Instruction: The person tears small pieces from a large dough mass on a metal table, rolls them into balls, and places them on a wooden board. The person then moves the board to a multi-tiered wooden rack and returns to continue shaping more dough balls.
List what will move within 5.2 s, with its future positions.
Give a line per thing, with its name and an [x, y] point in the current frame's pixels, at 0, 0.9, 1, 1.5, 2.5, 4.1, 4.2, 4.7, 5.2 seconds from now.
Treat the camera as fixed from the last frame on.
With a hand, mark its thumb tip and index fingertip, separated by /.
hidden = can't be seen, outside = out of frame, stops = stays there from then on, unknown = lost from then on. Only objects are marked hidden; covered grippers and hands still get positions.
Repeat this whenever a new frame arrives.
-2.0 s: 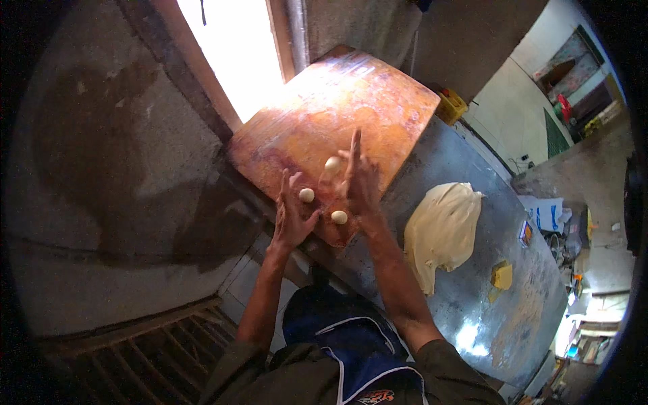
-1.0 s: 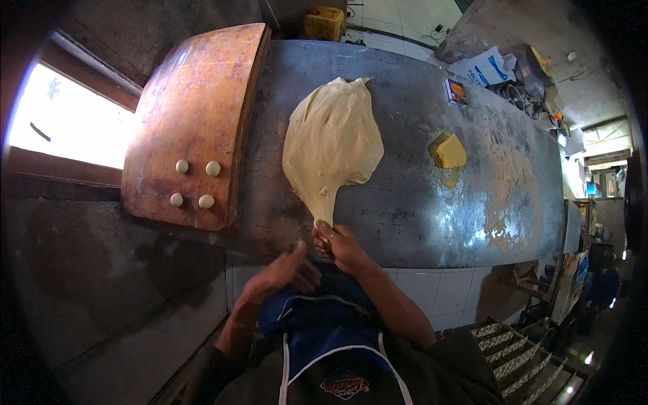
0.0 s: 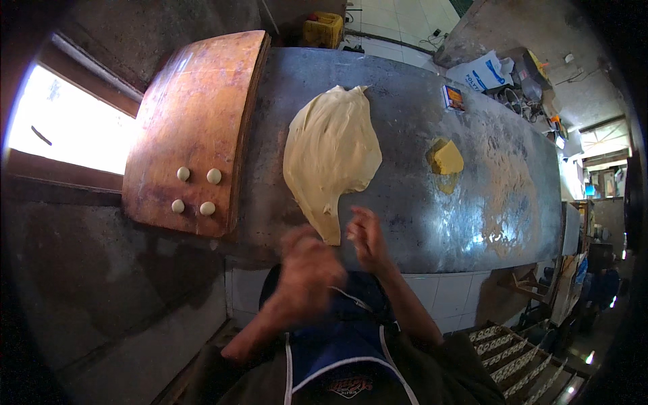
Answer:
small dough ball: hidden [288, 232] [269, 210] [288, 225] [148, 209] [157, 205] stops
small dough ball: [352, 235] [370, 247] [407, 232] [386, 233] [167, 177] [159, 177] stops
small dough ball: hidden hidden hidden hidden hidden hidden hidden [289, 249] [274, 231]
small dough ball: hidden hidden hidden hidden hidden [324, 307] [295, 246] [384, 260] [385, 246]
left hand: [334, 268]/[340, 263] [288, 218]/[281, 216] [274, 201]/[266, 197] [286, 214]/[282, 213] [158, 210]/[134, 200] [326, 238]/[333, 244] [334, 259]/[335, 256] [291, 249]/[293, 244] [279, 227]/[271, 222]
right hand: [354, 227]/[349, 219] [368, 238]/[377, 234] [388, 224]/[396, 220] [380, 222]/[390, 216] [151, 202]/[142, 158] [311, 309]/[306, 298] [281, 249]/[283, 246] [374, 253]/[376, 245] [375, 244]/[387, 235]

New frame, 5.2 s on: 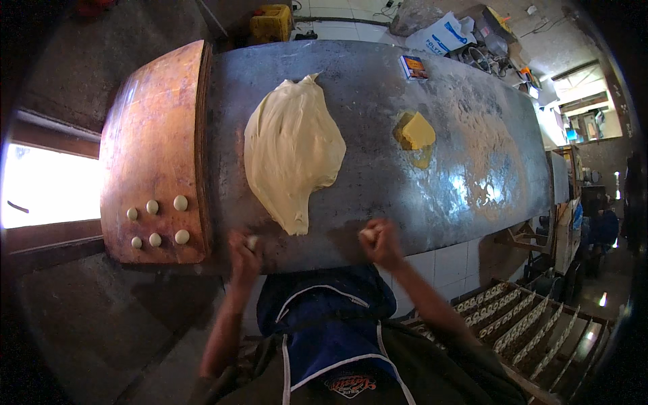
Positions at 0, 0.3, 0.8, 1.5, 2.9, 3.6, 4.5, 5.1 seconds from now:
small dough ball: [252, 242] [268, 245] [238, 228] [109, 278] [119, 244] stops
small dough ball: [367, 235] [354, 232] [391, 220] [316, 204] [115, 213] stops
small dough ball: hidden hidden hidden hidden hidden [262, 258] [369, 239] [356, 208]
left hand: [256, 238]/[247, 235] [273, 230]/[265, 229] [245, 221]/[236, 215] [123, 276]/[99, 273] [295, 260]/[299, 259] [309, 267]/[308, 261] [268, 234]/[262, 230] [271, 219]/[260, 215]
right hand: [356, 233]/[367, 223] [341, 229]/[350, 223] [375, 211]/[382, 206] [304, 216]/[296, 204] [294, 240]/[299, 239] [251, 267]/[254, 269] [360, 233]/[369, 225] [346, 204]/[352, 199]

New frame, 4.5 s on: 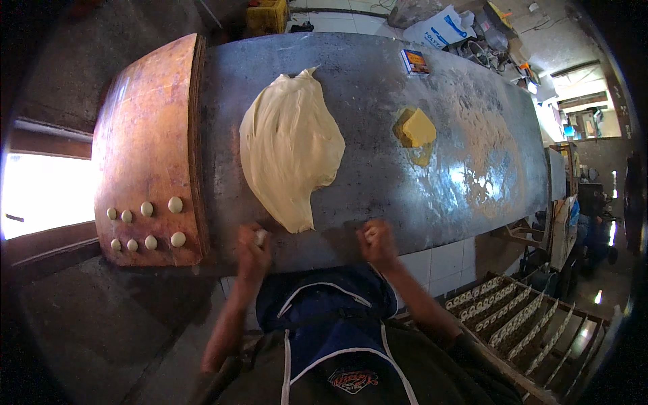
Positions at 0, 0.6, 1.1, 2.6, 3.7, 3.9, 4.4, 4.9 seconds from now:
small dough ball: [261, 237] [263, 227] [251, 236] [104, 253] stops
small dough ball: [368, 237] [355, 205] [382, 231] [98, 225] stops
small dough ball: hidden hidden hidden hidden hidden hidden [251, 212] [269, 238]
small dough ball: hidden hidden hidden hidden [262, 237] [282, 233] [342, 201] [350, 228]
left hand: [265, 233]/[259, 229] [269, 217]/[257, 214] [251, 237]/[249, 219] [298, 232]/[287, 215] [307, 255]/[305, 252] [366, 300]/[364, 296] [258, 208]/[244, 204] [271, 231]/[263, 227]
right hand: [359, 231]/[368, 222] [345, 202]/[351, 197] [368, 226]/[378, 220] [366, 226]/[371, 213] [246, 239]/[250, 247] [274, 228]/[278, 236] [329, 198]/[339, 185] [332, 224]/[342, 216]

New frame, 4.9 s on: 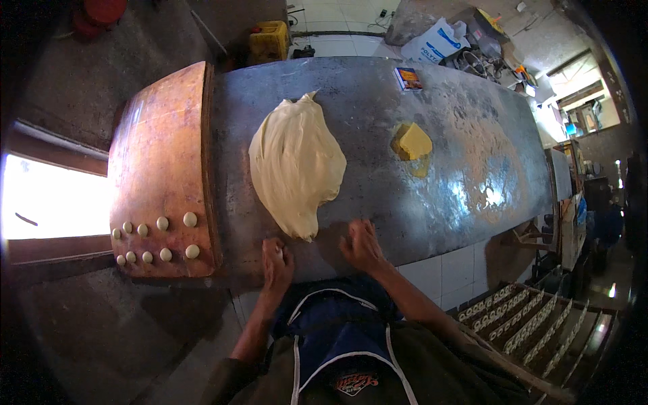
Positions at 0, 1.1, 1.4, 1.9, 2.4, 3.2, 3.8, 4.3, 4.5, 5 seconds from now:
small dough ball: [279, 253] [222, 240] [189, 190] [183, 190] stops
small dough ball: [356, 241] [383, 241] [178, 154] [184, 155] stops
small dough ball: hidden hidden hidden hidden hidden [300, 293] [365, 256] hidden hidden hidden
left hand: [281, 246]/[274, 242] [226, 244]/[219, 234] [192, 194]/[163, 173] [263, 305]/[254, 294] [300, 251]/[316, 258] [315, 250]/[324, 250] [278, 265]/[276, 254] [328, 204]/[317, 188] [353, 205]/[345, 190] [358, 204]/[349, 194]
right hand: [339, 238]/[348, 230] [375, 245]/[374, 233] [172, 172]/[163, 112] [328, 232]/[328, 209] [318, 261]/[322, 250] [298, 287]/[297, 283] [357, 257]/[352, 252] [341, 237]/[344, 227] [336, 207]/[341, 197] [330, 226]/[337, 214]

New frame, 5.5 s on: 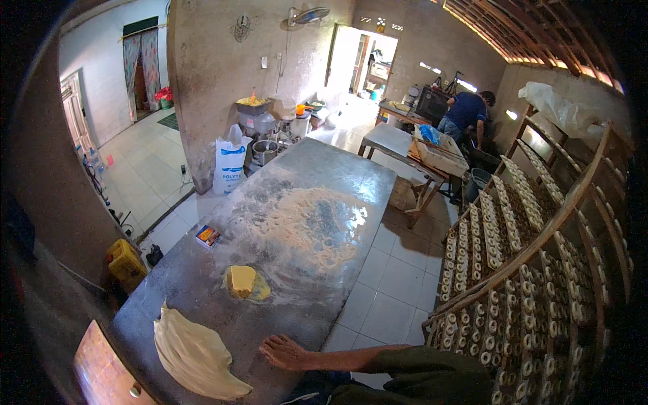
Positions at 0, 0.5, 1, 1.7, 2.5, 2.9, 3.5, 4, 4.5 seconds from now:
small dough ball: hidden [270, 355] [269, 356] [287, 352] [290, 337] [291, 332] [295, 348] outside outside
left hand: [253, 353]/[247, 356] outside outside outside outside outside outside outside [220, 377]/[181, 363]
right hand: [266, 359]/[261, 352] outside [266, 367]/[255, 355] [281, 357]/[279, 349] [283, 342]/[282, 339] [284, 338]/[285, 335] [291, 355]/[285, 348] outside/[100, 393] [248, 343]/[241, 329]

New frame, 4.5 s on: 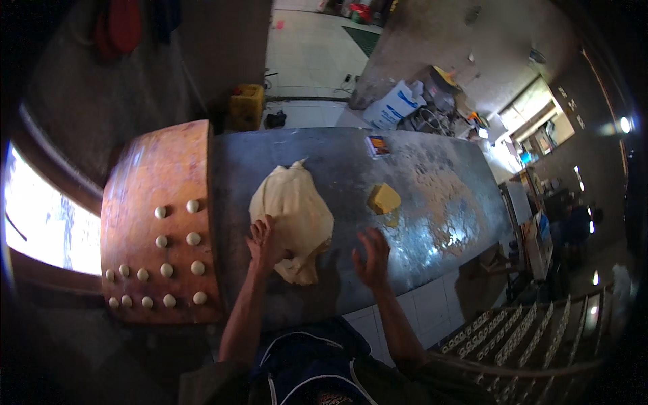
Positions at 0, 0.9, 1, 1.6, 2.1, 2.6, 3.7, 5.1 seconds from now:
small dough ball: hidden hidden hidden hidden hidden hidden [252, 277] [267, 291]
small dough ball: hidden hidden hidden hidden hidden [288, 295] [372, 260] [373, 279]
left hand: [291, 256]/[270, 218] [299, 267]/[303, 232] [306, 271]/[297, 235] [300, 281]/[290, 266] [307, 272]/[320, 278] [328, 305]/[327, 300] [260, 272]/[251, 268] [272, 295]/[270, 284]
right hand: [354, 250]/[360, 236] [346, 265]/[310, 240] [335, 256]/[302, 237] [315, 283]/[300, 291] [319, 304]/[320, 300] [279, 304]/[284, 305] [356, 265]/[361, 259] [361, 279]/[368, 274]

